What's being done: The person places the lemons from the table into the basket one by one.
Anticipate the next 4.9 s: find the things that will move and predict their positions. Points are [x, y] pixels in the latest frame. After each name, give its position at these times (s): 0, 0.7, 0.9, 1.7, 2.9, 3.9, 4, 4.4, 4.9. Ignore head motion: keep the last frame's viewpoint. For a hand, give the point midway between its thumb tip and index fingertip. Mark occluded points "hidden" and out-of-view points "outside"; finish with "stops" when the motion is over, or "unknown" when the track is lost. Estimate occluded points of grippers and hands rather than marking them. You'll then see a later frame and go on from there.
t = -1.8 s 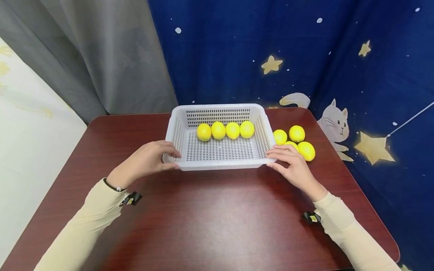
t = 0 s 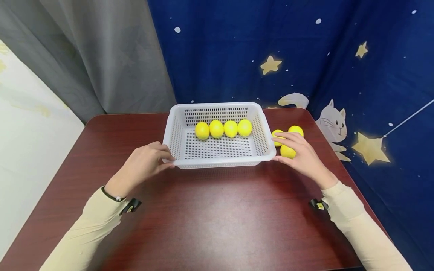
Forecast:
yellow lemon: [277, 138] [277, 138] [277, 138] [277, 138] [277, 138] [276, 138] [276, 138] [277, 135] [280, 125]
right hand: [270, 150] [275, 141] [275, 139] [273, 137] [272, 137] [271, 137] [271, 137] [271, 135] [275, 125]

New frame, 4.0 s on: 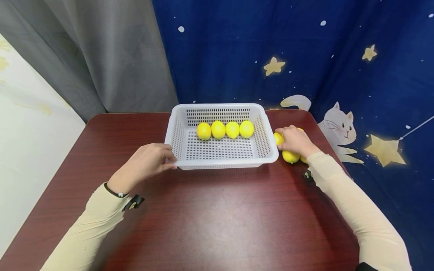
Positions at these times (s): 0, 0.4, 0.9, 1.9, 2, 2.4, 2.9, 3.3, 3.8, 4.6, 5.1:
yellow lemon: [279, 139] [280, 136] [283, 126] [273, 116] [270, 116] [257, 114] [241, 115] [232, 117] [219, 120] [204, 121] [199, 123]
right hand: [273, 139] [274, 136] [277, 126] [267, 116] [264, 116] [251, 115] [234, 116] [224, 119] [212, 122] [196, 123] [192, 125]

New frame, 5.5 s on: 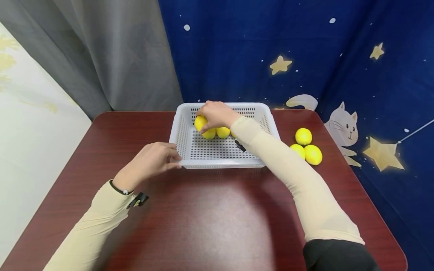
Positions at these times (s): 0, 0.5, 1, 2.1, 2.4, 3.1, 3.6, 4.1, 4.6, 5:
yellow lemon: [201, 123] [198, 124] [195, 125] [193, 129] stops
right hand: [194, 125] [193, 126] [188, 127] [187, 131] [187, 131] [188, 129] [190, 122] [199, 122] [206, 122] [212, 122]

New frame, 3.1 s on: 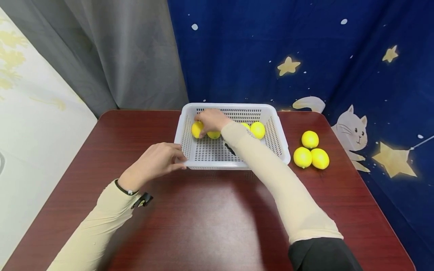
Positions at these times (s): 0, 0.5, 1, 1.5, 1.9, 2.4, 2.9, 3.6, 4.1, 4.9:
right hand: [193, 130] [195, 122] [205, 123] [212, 122] [218, 123] [226, 123] [241, 125] [256, 125] [269, 127] [285, 130]

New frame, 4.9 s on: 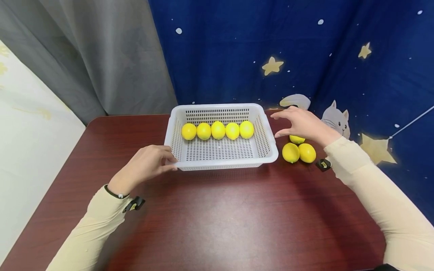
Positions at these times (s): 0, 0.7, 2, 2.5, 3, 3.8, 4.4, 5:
yellow lemon: [291, 153] [291, 153] [291, 153] [290, 152] [288, 152] [288, 152] [289, 149] [292, 135]
right hand: [271, 127] [278, 135] [286, 153] [287, 154] [283, 153] [282, 153] [285, 149] [287, 134]

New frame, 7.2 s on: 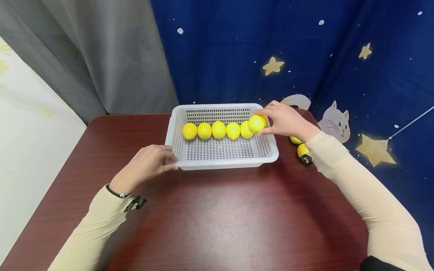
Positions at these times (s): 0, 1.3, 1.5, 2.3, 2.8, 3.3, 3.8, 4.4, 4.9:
yellow lemon: [257, 123] [226, 124] [221, 125] [203, 130] [198, 136] [194, 143] [193, 146] [193, 150] [193, 149]
right hand: [252, 125] [220, 126] [215, 127] [197, 131] [192, 138] [188, 145] [187, 149] stops

